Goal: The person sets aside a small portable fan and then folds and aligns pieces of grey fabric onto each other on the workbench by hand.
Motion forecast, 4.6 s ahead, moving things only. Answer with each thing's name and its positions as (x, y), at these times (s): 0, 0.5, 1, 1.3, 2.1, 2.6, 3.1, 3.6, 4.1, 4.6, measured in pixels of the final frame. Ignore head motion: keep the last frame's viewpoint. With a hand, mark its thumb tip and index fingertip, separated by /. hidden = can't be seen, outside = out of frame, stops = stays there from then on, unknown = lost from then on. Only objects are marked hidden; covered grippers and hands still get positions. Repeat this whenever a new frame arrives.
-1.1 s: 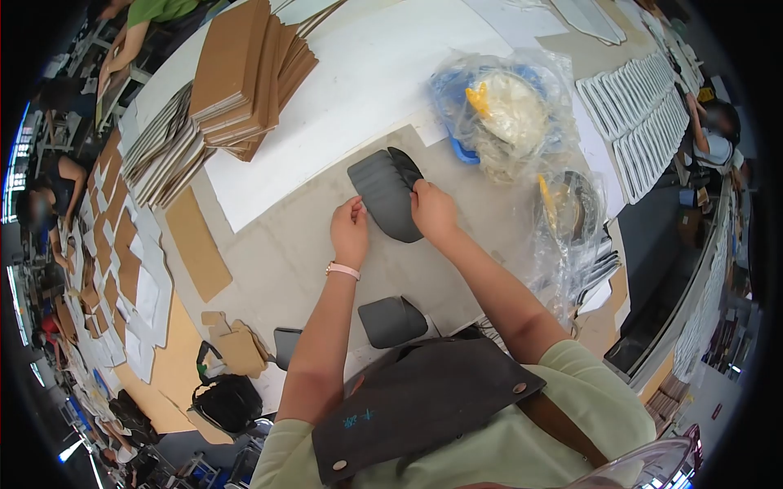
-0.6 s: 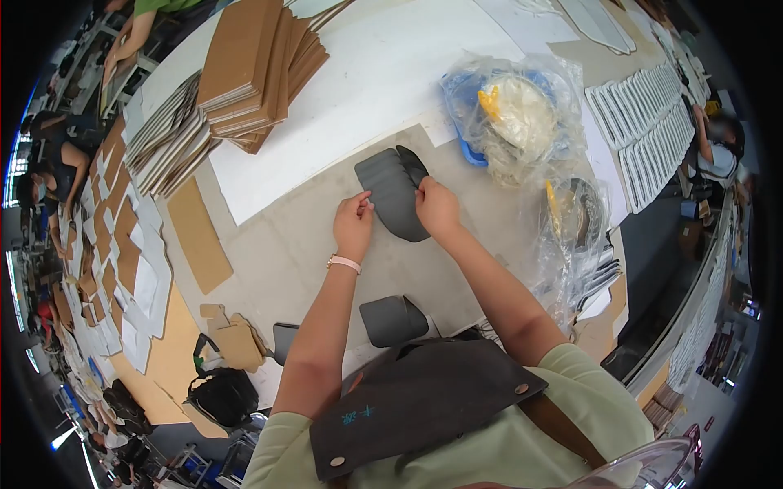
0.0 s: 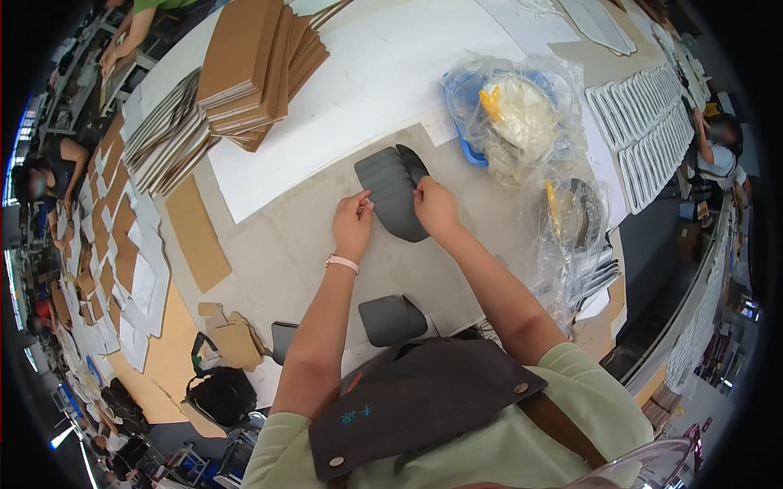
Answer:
small stack of grey fabric pieces: (391, 320) (391, 320) (391, 320) (391, 320) (391, 320) (397, 320) (406, 317) (411, 319) (424, 258) (417, 226)
left hand: (371, 205)/(369, 194) (372, 205)/(368, 194) (399, 212)/(401, 198) (399, 215)/(401, 200) (364, 250)/(367, 241) (387, 332)/(373, 319) (398, 333)/(384, 317) (399, 341)/(409, 320) (403, 280)/(415, 254) (400, 247)/(403, 230)

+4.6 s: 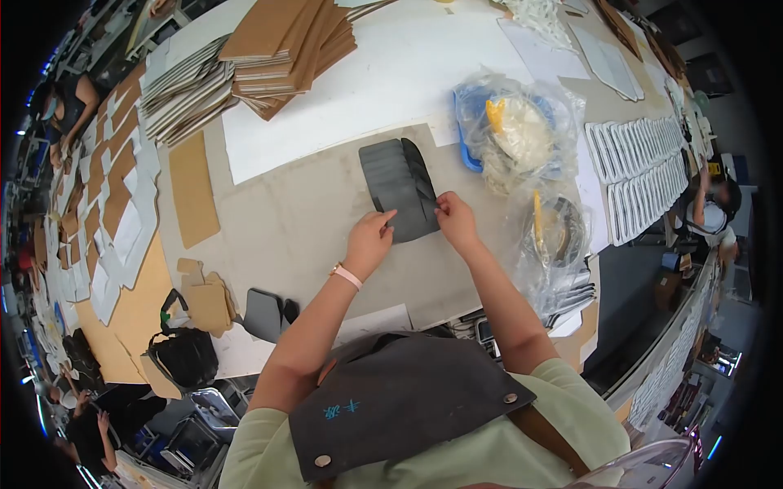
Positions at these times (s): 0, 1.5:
left hand: (390, 229)/(395, 214) (382, 220)/(379, 211)
right hand: (437, 211)/(440, 204) (417, 196)/(423, 197)

